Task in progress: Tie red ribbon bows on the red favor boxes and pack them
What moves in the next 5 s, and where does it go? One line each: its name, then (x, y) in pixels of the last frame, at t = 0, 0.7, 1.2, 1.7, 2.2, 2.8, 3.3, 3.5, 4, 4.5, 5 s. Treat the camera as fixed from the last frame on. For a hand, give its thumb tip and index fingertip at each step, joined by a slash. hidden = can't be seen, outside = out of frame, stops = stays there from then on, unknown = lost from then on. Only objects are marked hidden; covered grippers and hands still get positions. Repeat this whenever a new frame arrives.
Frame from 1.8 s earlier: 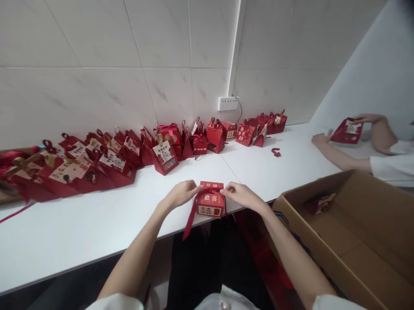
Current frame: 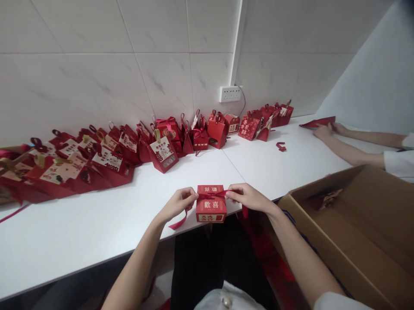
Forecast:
red satin ribbon: (210, 196) (217, 189) (215, 189) (211, 189) (206, 194) (205, 194) (209, 187) (207, 188) (206, 190) (209, 189) (210, 190)
left hand: (199, 193)/(194, 201) (218, 191)/(215, 191) (215, 191)/(212, 190) (210, 187)/(214, 186) (201, 201)/(196, 208) (202, 197)/(197, 205) (209, 181)/(211, 182) (207, 182)/(205, 182) (205, 195)/(207, 194) (206, 191)/(209, 194) (208, 188)/(211, 197)
right hand: (224, 193)/(229, 201) (224, 182)/(222, 186) (217, 194)/(218, 194) (210, 192)/(213, 193) (212, 190)/(211, 191) (211, 189)/(206, 189) (210, 191)/(204, 193) (209, 192)/(205, 192) (211, 190)/(214, 185) (212, 190)/(215, 191) (214, 189)/(213, 189)

